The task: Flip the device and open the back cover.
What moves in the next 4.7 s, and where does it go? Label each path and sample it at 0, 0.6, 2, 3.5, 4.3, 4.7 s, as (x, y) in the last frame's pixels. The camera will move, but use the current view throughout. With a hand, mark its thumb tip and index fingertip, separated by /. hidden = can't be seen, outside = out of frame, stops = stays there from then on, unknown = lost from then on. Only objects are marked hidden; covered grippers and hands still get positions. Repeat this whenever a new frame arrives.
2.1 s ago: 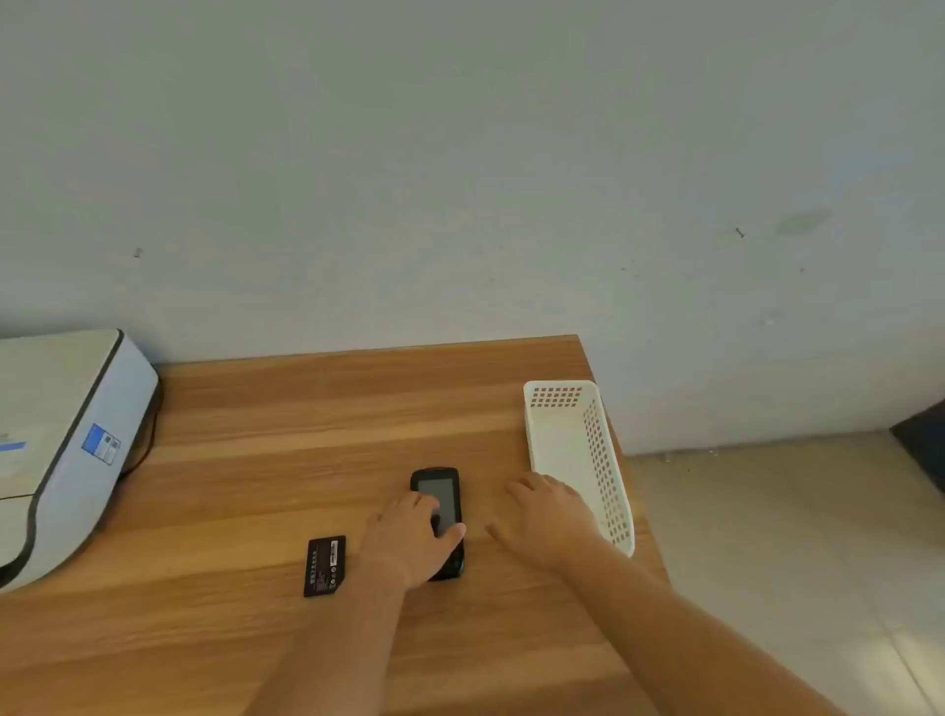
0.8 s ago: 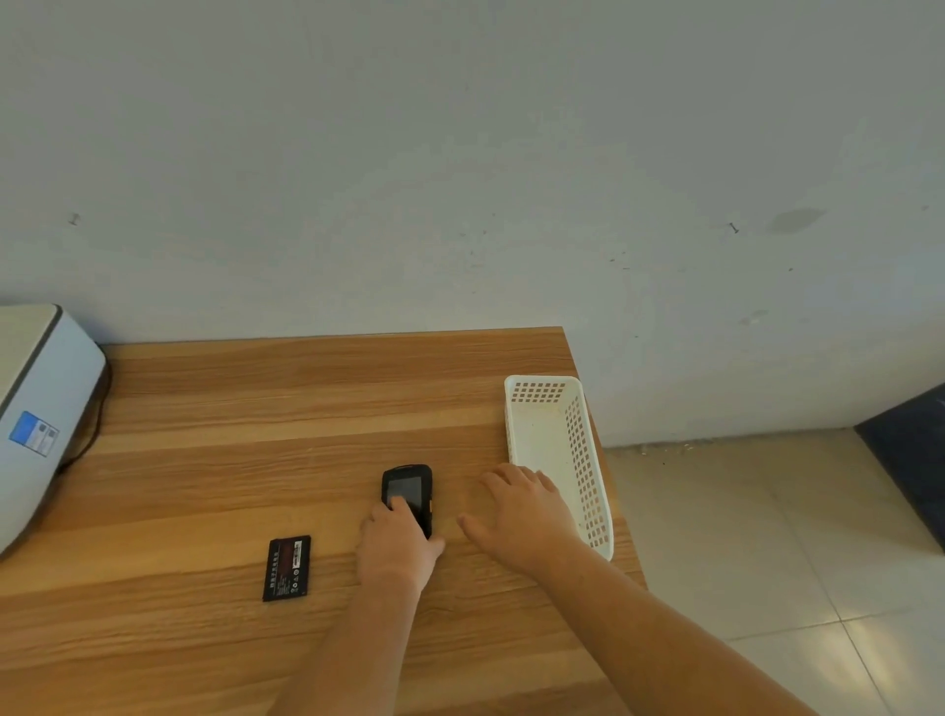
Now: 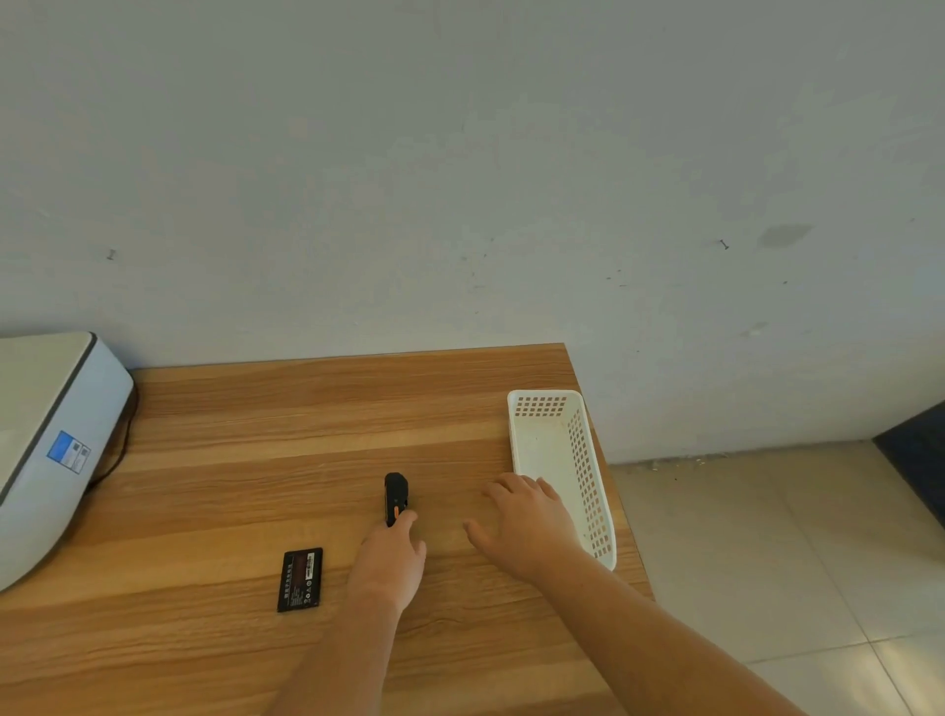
black handheld device: (396, 517) (408, 527) (406, 534) stops
left hand: (415, 531)/(412, 503) (413, 537)/(389, 490) (409, 519)/(388, 503) (375, 527)/(368, 524) (385, 500)/(389, 491) (390, 502)/(392, 496)
right hand: (464, 516)/(483, 483) (471, 517)/(485, 487) (460, 516)/(472, 488) (418, 529)/(435, 506) (423, 499)/(419, 497) (418, 499)/(419, 494)

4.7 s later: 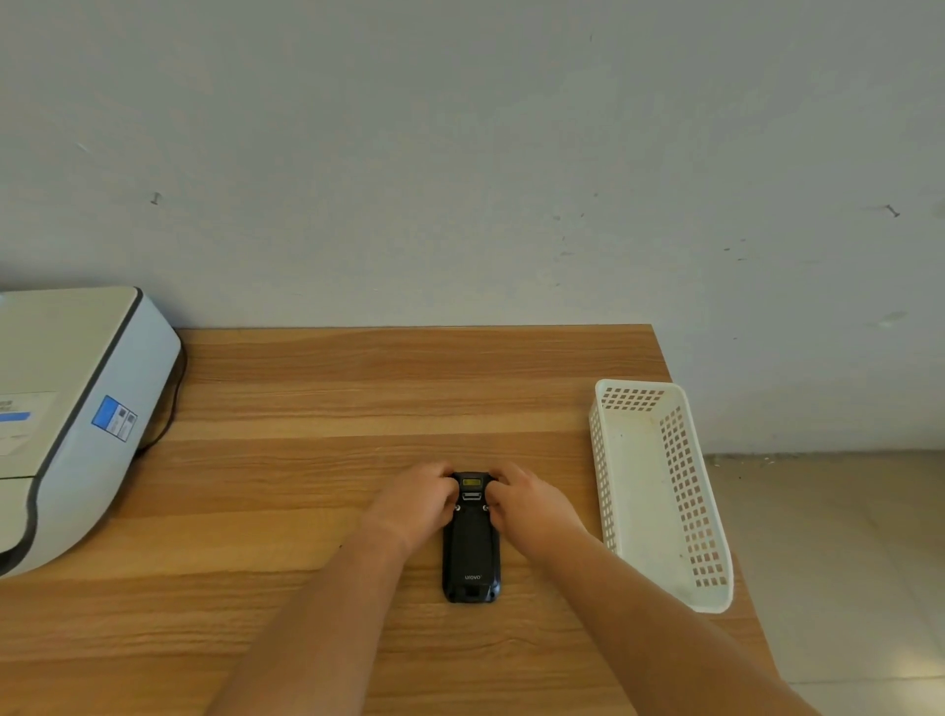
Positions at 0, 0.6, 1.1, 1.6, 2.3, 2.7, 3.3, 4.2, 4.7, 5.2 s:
left hand: (457, 500)/(458, 491) (455, 497)/(453, 493) (455, 496)/(453, 491) (456, 497)/(456, 492) (455, 498)/(461, 487) (458, 496)/(461, 484) (455, 505)/(450, 504) (450, 506)/(450, 510) (464, 518)/(453, 511) (463, 523)/(457, 504)
right hand: (489, 498)/(488, 492) (487, 502)/(484, 489) (489, 503)/(486, 489) (493, 506)/(490, 495) (496, 495)/(491, 493) (497, 492)/(490, 492) (492, 507)/(489, 507) (493, 513)/(488, 506) (496, 503)/(490, 515) (496, 500)/(490, 506)

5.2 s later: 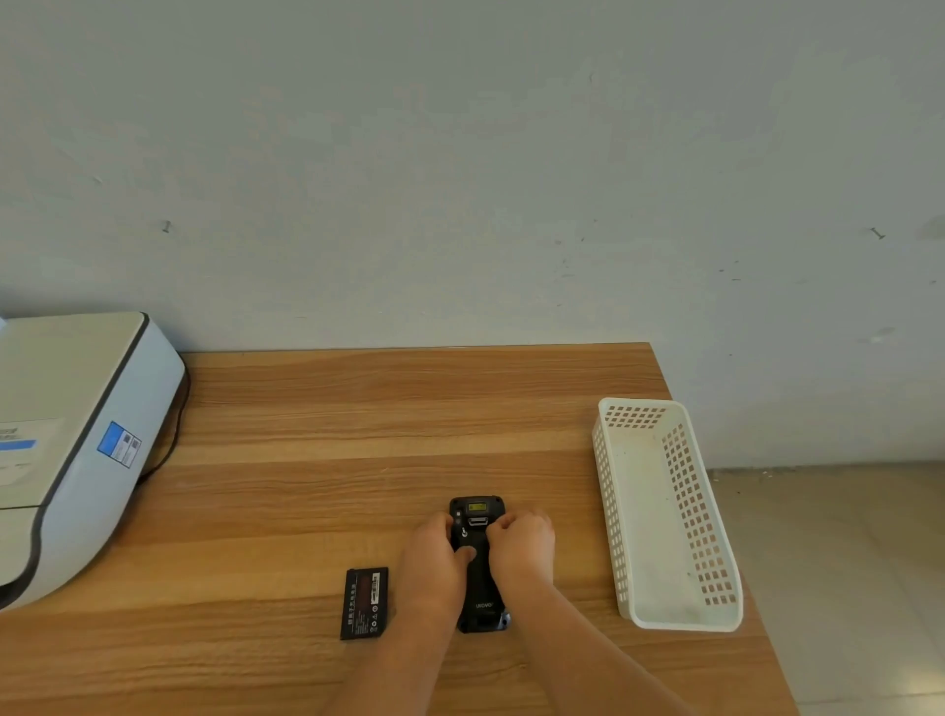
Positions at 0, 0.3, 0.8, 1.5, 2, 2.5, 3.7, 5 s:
black back cover: (481, 579) (481, 579) (481, 579) (481, 579) (481, 579) (481, 579) (471, 582) (535, 530)
left hand: (471, 545)/(464, 525) (470, 543)/(462, 527) (470, 544)/(460, 522) (469, 542)/(456, 515) (470, 543)/(457, 515) (472, 541)/(461, 516) (484, 620)/(437, 572) (458, 586)/(435, 548)
right hand: (503, 520)/(498, 527) (503, 524)/(493, 533) (505, 517)/(500, 525) (502, 529)/(492, 519) (497, 513)/(494, 511) (496, 530)/(495, 517) (453, 556)/(478, 520) (519, 530)/(543, 490)

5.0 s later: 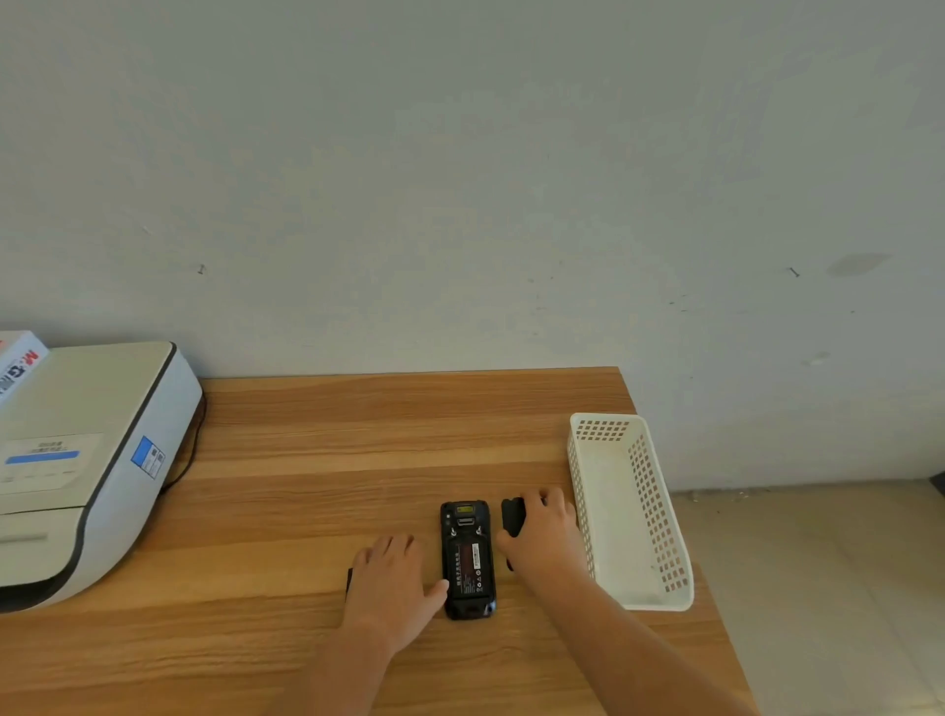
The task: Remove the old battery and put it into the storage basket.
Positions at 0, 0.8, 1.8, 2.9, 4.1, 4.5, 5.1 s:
black back cover: (514, 524) (528, 563) (548, 577) stops
black battery with label: (468, 567) (468, 567) (460, 566) (462, 570) (474, 544) (553, 503) (627, 501)
left hand: (447, 574)/(427, 545) (452, 582)/(429, 545) (425, 594)/(404, 555) (430, 589)/(411, 549) (418, 575)/(409, 543) (451, 548)/(433, 532) (468, 550)/(454, 528)
right hand: (500, 524)/(521, 491) (516, 569)/(531, 538) (455, 579)/(462, 536) (466, 596)/(447, 542) (464, 559)/(485, 518) (537, 509)/(562, 480) (609, 510)/(633, 478)

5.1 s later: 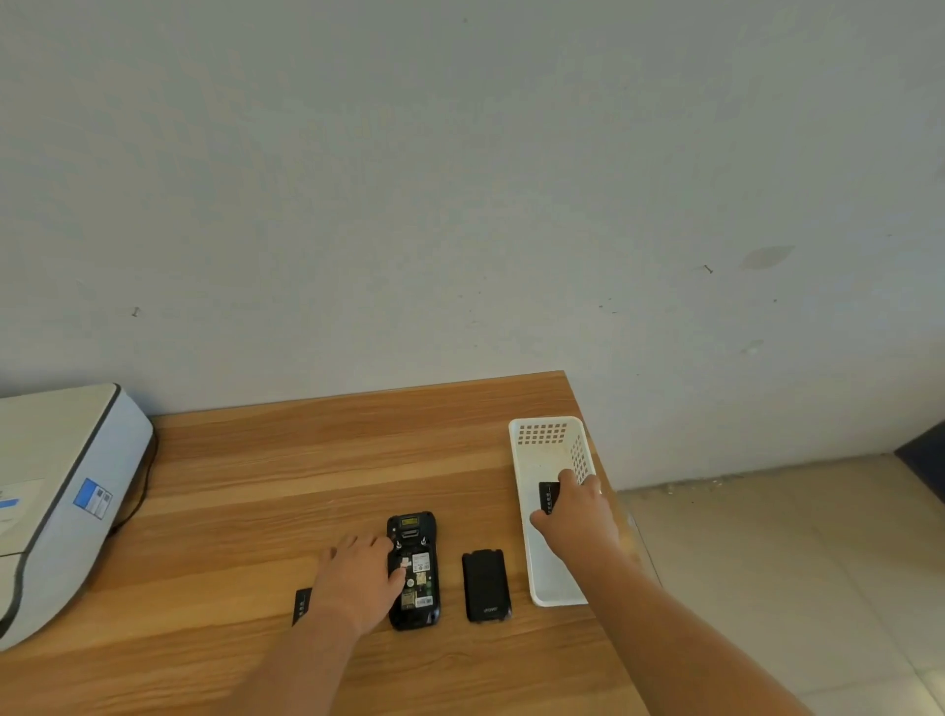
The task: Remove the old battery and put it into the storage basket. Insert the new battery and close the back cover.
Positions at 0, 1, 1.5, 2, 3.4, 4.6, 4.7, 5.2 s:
black battery with label: (551, 500) (540, 537) stops
black battery with label: (303, 605) (303, 605) (303, 605) (303, 605) (308, 617) (411, 580) stops
left hand: (404, 561)/(393, 541) (394, 578)/(383, 561) (392, 565)/(380, 546) (348, 550)/(335, 527) (304, 648)/(307, 577) (410, 602)/(414, 546) stops
right hand: (538, 510)/(562, 477) (536, 538)/(550, 517) (536, 490)/(549, 480) (439, 503)/(457, 471) (412, 600)/(425, 559) (448, 577)/(455, 546) stops

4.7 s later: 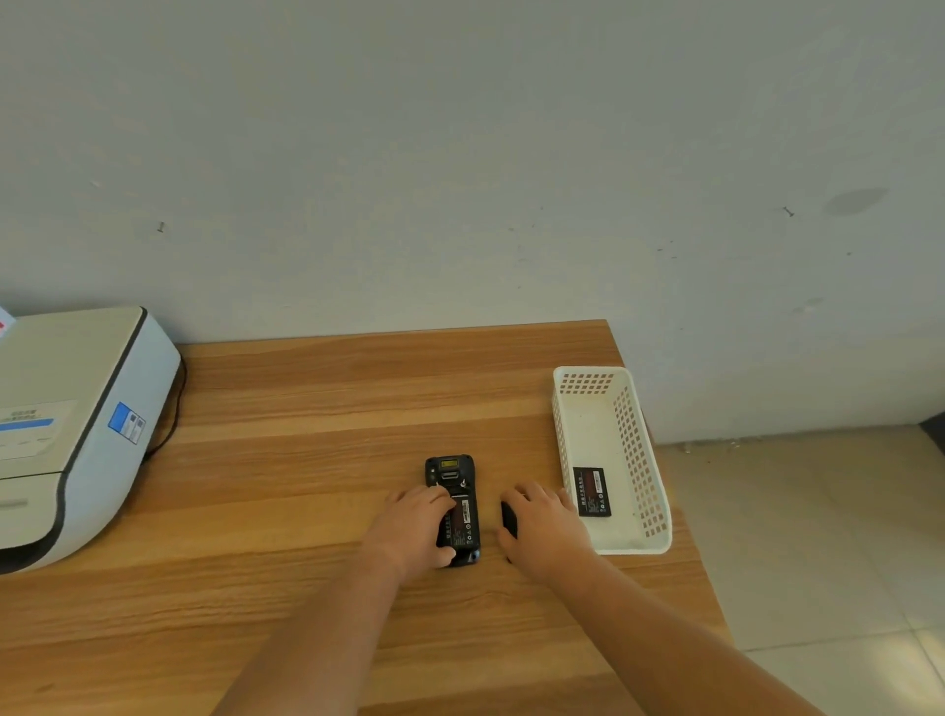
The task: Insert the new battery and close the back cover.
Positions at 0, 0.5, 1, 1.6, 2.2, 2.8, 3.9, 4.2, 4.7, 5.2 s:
black back cover: (509, 518) (509, 518) (509, 518) (509, 518) (509, 518) (510, 526) (454, 501) (448, 507) (449, 514) (449, 515)
left hand: (455, 542)/(455, 491) (450, 541)/(450, 491) (449, 544)/(448, 494) (444, 527)/(421, 484) (445, 525)/(438, 482) (433, 518)/(420, 486) (426, 515)/(411, 497) (421, 522)/(406, 502) (411, 524)/(399, 502) (407, 527)/(399, 502)
right hand: (496, 521)/(500, 493) (494, 519)/(497, 492) (485, 527)/(486, 500) (467, 524)/(475, 490) (465, 523)/(458, 485) (522, 532)/(519, 478) (469, 486)/(458, 469) (462, 491)/(452, 476) stops

